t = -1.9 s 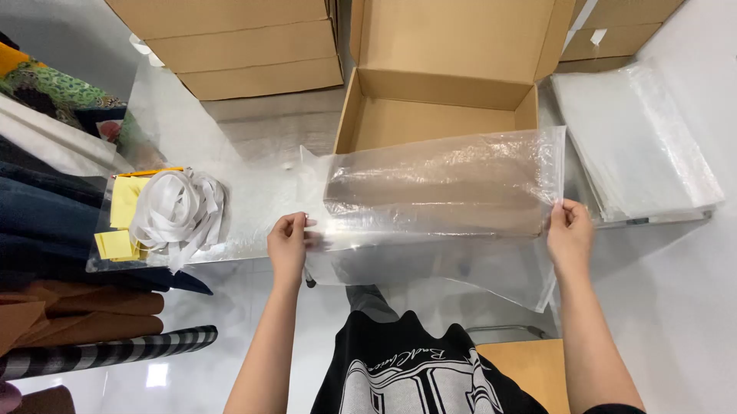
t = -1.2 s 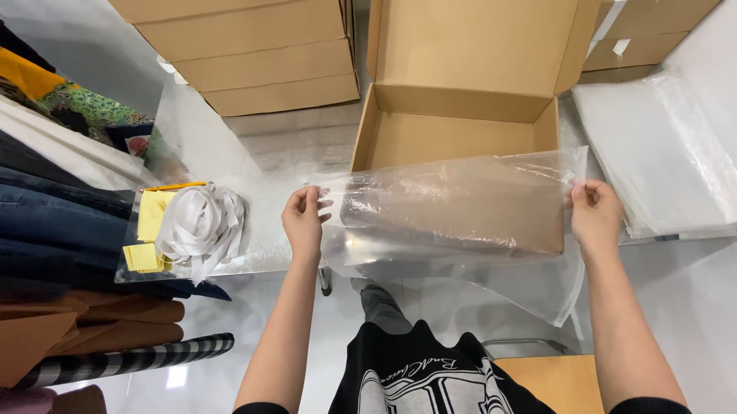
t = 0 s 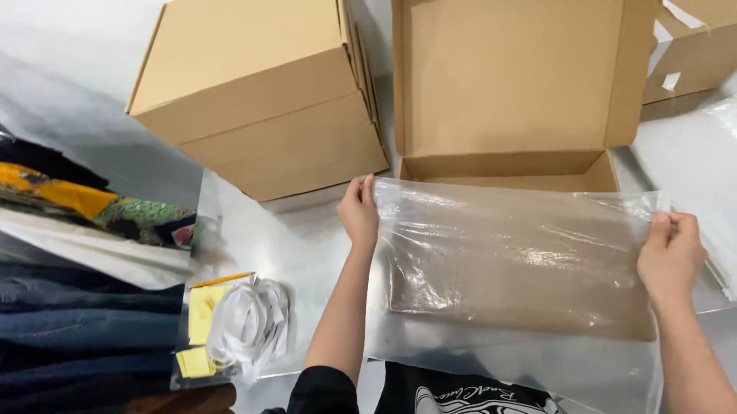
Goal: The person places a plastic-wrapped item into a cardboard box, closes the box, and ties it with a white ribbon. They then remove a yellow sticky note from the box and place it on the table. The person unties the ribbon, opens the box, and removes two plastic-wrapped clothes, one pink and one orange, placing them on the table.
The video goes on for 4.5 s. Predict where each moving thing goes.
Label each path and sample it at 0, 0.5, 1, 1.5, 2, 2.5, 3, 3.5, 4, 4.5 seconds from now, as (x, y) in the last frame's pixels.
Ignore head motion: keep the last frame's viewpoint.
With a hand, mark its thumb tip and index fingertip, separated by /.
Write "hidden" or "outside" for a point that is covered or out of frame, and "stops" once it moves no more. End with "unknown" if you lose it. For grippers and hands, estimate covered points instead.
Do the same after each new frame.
clear plastic bag: (516, 276) (517, 280) (527, 287) (519, 317) (506, 354) (506, 392) (501, 379) (475, 310) (467, 308) (476, 381)
left hand: (368, 177)/(373, 184) (386, 202)/(390, 217) (384, 298)/(382, 308) (388, 338)/(401, 324) outside outside outside (427, 390)/(396, 369) (411, 382)/(390, 365) outside
right hand: (664, 215)/(662, 220) (678, 224)/(677, 233) (679, 305)/(664, 316) outside outside outside outside/(683, 412) (594, 319)/(596, 302) (555, 301)/(547, 289) (603, 352)/(596, 343)

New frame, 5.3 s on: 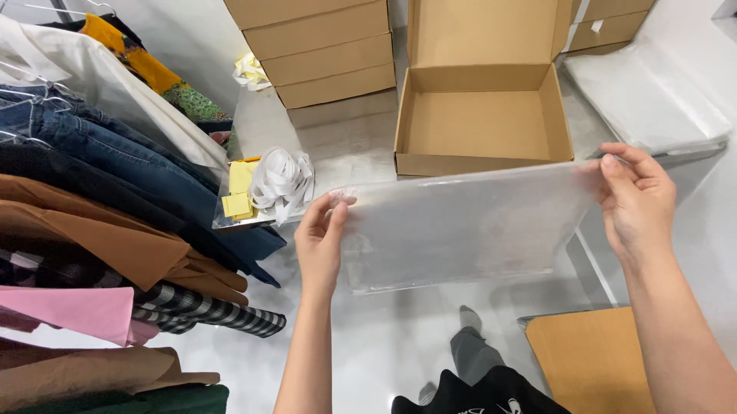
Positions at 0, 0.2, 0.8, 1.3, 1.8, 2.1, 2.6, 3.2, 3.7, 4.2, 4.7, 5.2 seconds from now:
clear plastic bag: (463, 224) (460, 206) (441, 116) (435, 108) (428, 135) (428, 147) (434, 135) (459, 110) (633, 100) (641, 110) (642, 104) (642, 96)
left hand: (342, 206)/(343, 197) (356, 196)/(340, 166) (360, 89)/(365, 92) (363, 77)/(362, 70) (373, 105)/(371, 110) (372, 123)/(376, 126) (370, 114)/(378, 118) (400, 78)/(405, 80) (567, 54)/(582, 47) (600, 56)/(578, 70) (584, 92)/(581, 102) (595, 72)/(573, 63)
right hand: (604, 159)/(603, 149) (566, 165)/(578, 130) (514, 82)/(521, 51) (490, 72)/(496, 47) (492, 99)/(487, 108) (480, 120)/(481, 127) (491, 111)/(500, 111) (522, 108)/(526, 107) (693, 137)/(699, 142) (686, 140)/(697, 148) (722, 108)/outside (663, 93)/(690, 85)

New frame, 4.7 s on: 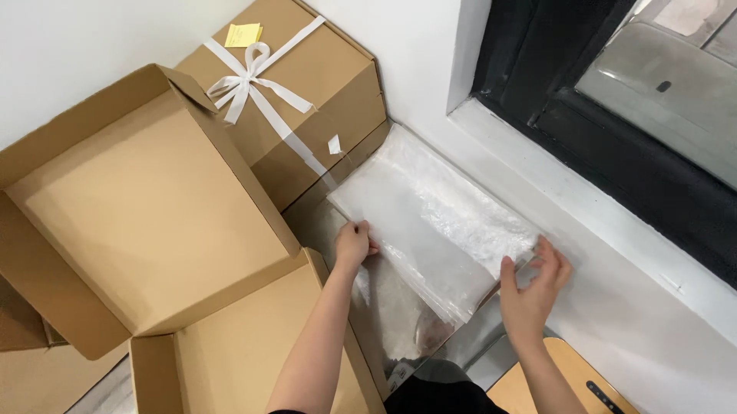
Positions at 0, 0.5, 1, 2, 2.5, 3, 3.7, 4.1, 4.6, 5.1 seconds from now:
clear plastic bag: (428, 224) (421, 214) (417, 209) (424, 211) (425, 206) (414, 206) (419, 243) stops
plain cardboard mailer box: (225, 310) (225, 310) (225, 310) (225, 310) (225, 310) (225, 310) (225, 310) (225, 310) (228, 339) (222, 342)
left hand: (364, 223)/(369, 231) (355, 218)/(328, 207) (473, 228)/(469, 199) (432, 172)/(409, 143) (393, 168)/(392, 152) (472, 226)/(465, 199) (389, 253)/(357, 230) (182, 409)/(191, 391) outside outside
right hand: (504, 261)/(541, 241) (437, 235)/(461, 202) (435, 247)/(454, 209) (432, 241)/(453, 207) (432, 242)/(453, 206) (448, 247)/(455, 211) (429, 248)/(450, 213) (427, 250)/(441, 216) (203, 255)/(231, 218) (213, 323)/(253, 288)

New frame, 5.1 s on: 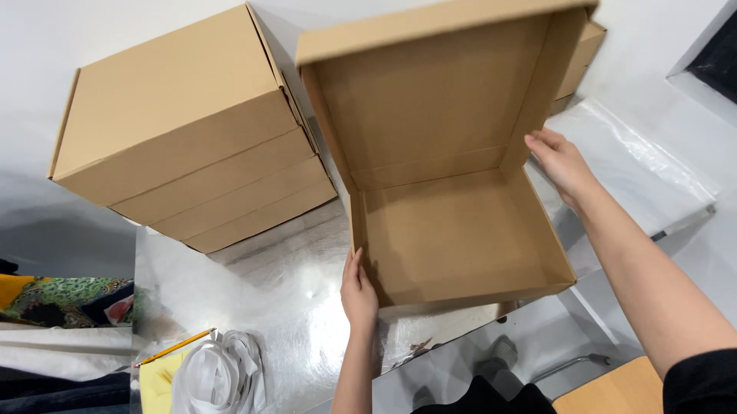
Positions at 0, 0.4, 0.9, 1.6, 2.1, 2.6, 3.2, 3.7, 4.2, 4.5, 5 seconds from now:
plain cardboard mailer box: (443, 195) (457, 198) (462, 230) (449, 231) (461, 246) (481, 199) (468, 183) (468, 182) (473, 181) (464, 177) (472, 213)
left hand: (359, 269)/(359, 249) (352, 255)/(350, 242) (326, 259)/(334, 251) (384, 285)/(354, 263) (370, 290)/(366, 286) (305, 222)/(344, 205) (295, 228)/(321, 199) (302, 224)/(322, 193) (315, 200)/(328, 170) (334, 211)/(339, 182) (326, 200)/(350, 191)
right hand: (524, 132)/(532, 133) (565, 163)/(563, 157) (588, 291)/(571, 282) (548, 257)/(556, 234) (560, 274)/(553, 273) (715, 196)/(631, 200) (695, 193)/(639, 166) (698, 187)/(663, 151) (673, 157)/(659, 126) (640, 166)/(617, 155) (646, 178)/(625, 160)

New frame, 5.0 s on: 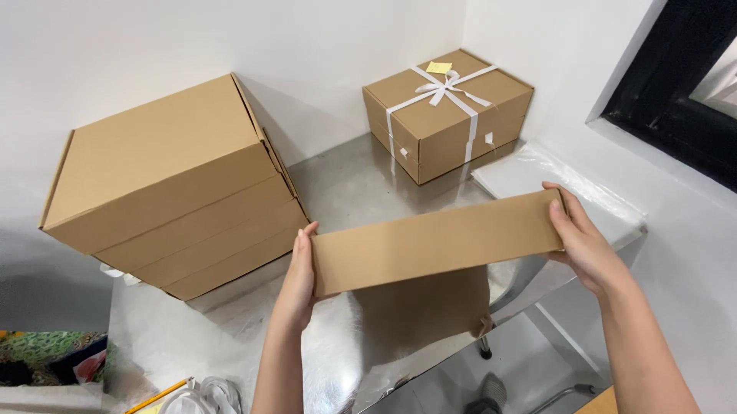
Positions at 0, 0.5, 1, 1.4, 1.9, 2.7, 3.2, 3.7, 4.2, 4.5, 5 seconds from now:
plain cardboard mailer box: (438, 244) (410, 142) (223, 161) (188, 136) (189, 126) (147, 138) stops
cardboard box tied with white ribbon: (448, 101) (448, 101) (448, 101) (448, 101) (448, 101) (448, 101) (448, 101) (448, 101) (443, 108) (455, 114) (445, 210)
yellow sticky note: (439, 68) (439, 68) (439, 68) (439, 68) (439, 68) (439, 68) (439, 68) (439, 68) (436, 68) (446, 74) (421, 157)
left hand: (299, 231)/(321, 225) (194, 250)/(176, 200) (80, 286)/(1, 293) (76, 218)/outside (93, 202)/(16, 209) (342, 221)/(339, 222) (432, 168)/(429, 174) (425, 150)/(422, 159) (422, 149)/(421, 158) (413, 154)/(411, 168) (396, 232)/(368, 251)
right hand: (553, 199)/(540, 186) (535, 209)/(563, 160) (266, 192)/(291, 154) (225, 145)/(243, 98) (229, 127)/(238, 82) (442, 185)/(456, 158) (529, 136)/(524, 139) (523, 96)/(515, 124) (498, 88)/(505, 117) (519, 97)/(521, 121) (528, 210)/(522, 219)

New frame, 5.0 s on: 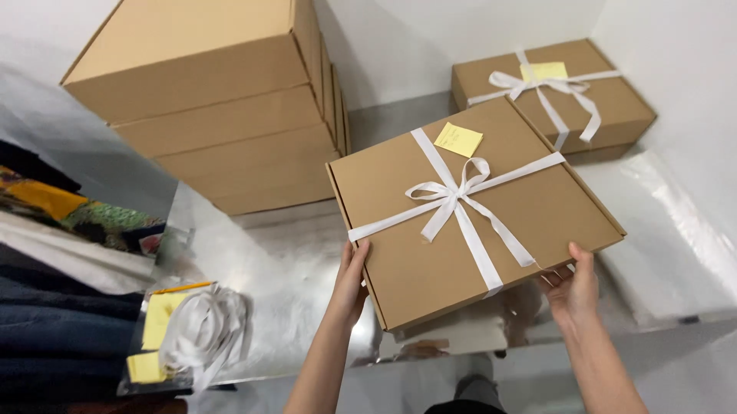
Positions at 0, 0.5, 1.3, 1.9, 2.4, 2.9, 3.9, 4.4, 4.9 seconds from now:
cardboard box tied with white ribbon: (470, 209) (383, 296) (371, 303) (360, 303) (361, 313) stops
yellow sticky note: (458, 139) (369, 243) (381, 232) (390, 220) (359, 254) (310, 346) (330, 369) (337, 377) (328, 387)
left hand: (372, 229)/(351, 233) (279, 358)/(269, 344) (268, 347)/(265, 331) (265, 344)/(262, 330) (270, 353)/(262, 338) (290, 379)/(286, 355) (308, 410)/(298, 371) outside/(312, 387) outside/(301, 398)
right hand: (573, 244)/(564, 250) (449, 345)/(455, 342) (379, 259)/(385, 248) (392, 244)/(391, 235) (353, 273)/(359, 262) (292, 394)/(286, 392) (315, 408)/(311, 367) (319, 395)/(322, 366) (305, 411)/(308, 392)

